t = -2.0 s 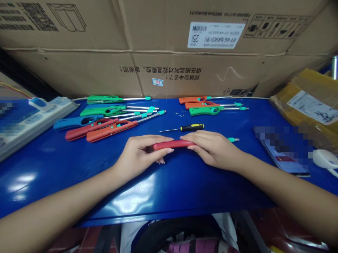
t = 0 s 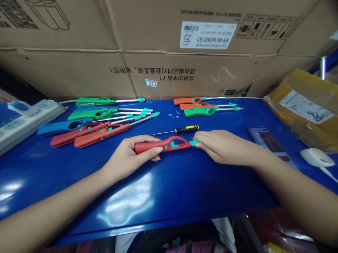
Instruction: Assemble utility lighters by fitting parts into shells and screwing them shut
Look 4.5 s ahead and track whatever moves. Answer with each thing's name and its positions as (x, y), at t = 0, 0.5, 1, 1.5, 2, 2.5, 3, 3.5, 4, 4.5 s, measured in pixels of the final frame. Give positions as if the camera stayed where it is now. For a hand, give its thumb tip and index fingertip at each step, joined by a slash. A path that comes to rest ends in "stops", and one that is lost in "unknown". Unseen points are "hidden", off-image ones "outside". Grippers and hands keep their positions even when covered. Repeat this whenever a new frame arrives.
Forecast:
red utility lighter: (170, 145) (169, 149) (168, 146) (170, 148) (170, 153) (174, 148) (176, 150) (176, 152) (176, 153) (178, 150)
left hand: (165, 149)/(163, 145) (165, 156)/(164, 149) (164, 153)/(163, 145) (164, 157)/(167, 146) (165, 161)/(169, 151) (166, 157)/(167, 147) (167, 162)/(172, 150) (169, 165)/(174, 153) (169, 164)/(175, 153) (169, 158)/(171, 143)
right hand: (196, 146)/(202, 150) (194, 150)/(201, 156) (195, 146)/(198, 148) (196, 147)/(199, 150) (190, 152)/(181, 147) (188, 150)/(181, 141) (188, 152)/(180, 145) (187, 154)/(179, 148) (183, 156)/(176, 148) (180, 158)/(176, 147)

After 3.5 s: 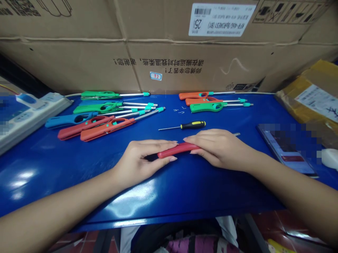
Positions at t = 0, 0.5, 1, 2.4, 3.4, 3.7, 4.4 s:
left hand: (175, 161)/(181, 149) (175, 160)/(181, 149) (175, 154)/(177, 139) (171, 153)/(171, 147) (171, 149)/(172, 144) (173, 156)/(177, 150) (174, 156)/(176, 148)
right hand: (194, 151)/(185, 144) (189, 152)/(182, 144) (186, 154)/(182, 143) (199, 147)/(202, 148) (193, 153)/(190, 148) (195, 151)/(198, 154) (193, 153)/(198, 154)

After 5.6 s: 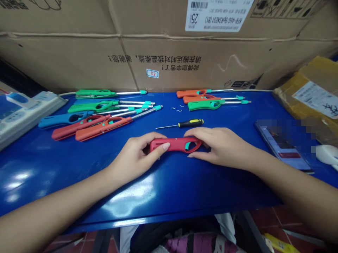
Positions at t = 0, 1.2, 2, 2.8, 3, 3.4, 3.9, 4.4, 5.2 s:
red utility lighter: (181, 145) (179, 146) (183, 146) (183, 146) (184, 146) (184, 146) (187, 148) (194, 150) (192, 150)
black and yellow screwdriver: (183, 124) (183, 124) (183, 124) (187, 124) (194, 118) (203, 111) (208, 111) (216, 119) (196, 123)
small silver screw: hidden hidden hidden hidden hidden hidden (182, 116) (171, 144) (165, 146)
left hand: (169, 146)/(169, 142) (171, 158)/(172, 150) (168, 155)/(175, 142) (169, 154)/(174, 139) (165, 153)/(173, 136) (159, 157)/(172, 135) (164, 156)/(175, 137) (174, 158)/(175, 141) (166, 150)/(169, 150)
right hand: (191, 153)/(186, 139) (190, 149)/(183, 145) (194, 132)/(188, 120) (196, 127)/(196, 124) (203, 120)/(203, 117) (208, 114)/(207, 111) (217, 109)/(216, 109) (244, 73)/(236, 101) (210, 95)/(204, 112)

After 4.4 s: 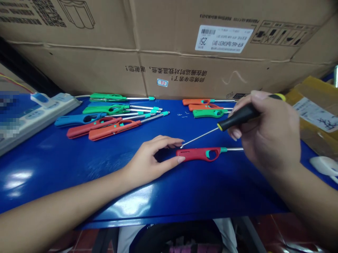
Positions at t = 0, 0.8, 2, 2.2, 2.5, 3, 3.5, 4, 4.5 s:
black and yellow screwdriver: (225, 125) (205, 128) (205, 137) (203, 140) (201, 143) (200, 145) (197, 145) (194, 144) (189, 141)
small silver screw: (182, 146) (175, 148) (178, 154) (179, 156) (179, 157) (178, 158) hidden hidden hidden
left hand: (183, 160)/(183, 144) (175, 151)/(178, 152) (181, 166)/(184, 146) (182, 166)/(187, 150) (183, 167)/(187, 153) (182, 168)/(186, 155) (183, 168)/(187, 154) (182, 169)/(186, 155) (185, 165)/(188, 153)
right hand: (248, 90)/(241, 111) (217, 105)/(211, 119) (220, 111)/(216, 122) (215, 114)/(214, 124) (213, 118)/(211, 127) (211, 124)/(210, 130) (205, 127)/(205, 133) (191, 128)/(200, 133) (183, 136)/(173, 114)

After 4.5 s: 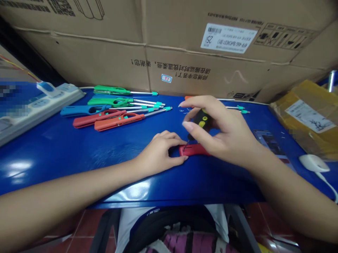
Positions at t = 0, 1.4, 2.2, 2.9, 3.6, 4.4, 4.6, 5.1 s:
black and yellow screwdriver: (194, 131) (196, 132) (199, 133) (206, 129) (199, 127) (199, 130) (203, 130) (206, 130)
right hand: (188, 127)/(181, 106) (203, 128)/(191, 99) (205, 129)/(193, 111) (192, 130)/(197, 117) (198, 133)/(188, 111) (204, 130)/(189, 109) (192, 133)/(191, 121) (191, 133)/(193, 120)

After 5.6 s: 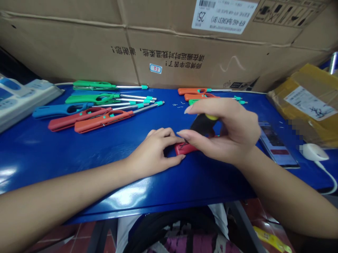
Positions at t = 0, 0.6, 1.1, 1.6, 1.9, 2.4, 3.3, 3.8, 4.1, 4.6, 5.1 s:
red utility lighter: (189, 148) (195, 146) (195, 146) (196, 145) (194, 145) (196, 145) (195, 145) (193, 146) (189, 147) (182, 150) (192, 146)
black and yellow screwdriver: (199, 127) (189, 135) (189, 133) (188, 132) (186, 132) (188, 131) (188, 132) (187, 133) (192, 126) (193, 133) (193, 124)
right hand: (182, 132)/(184, 116) (201, 134)/(176, 111) (200, 128)/(175, 109) (199, 124)/(181, 102) (192, 125)/(177, 108) (198, 125)/(177, 103) (196, 127)/(172, 107) (196, 132)/(169, 112) (184, 131)/(178, 112) (183, 140)/(174, 121) (189, 126)/(179, 107)

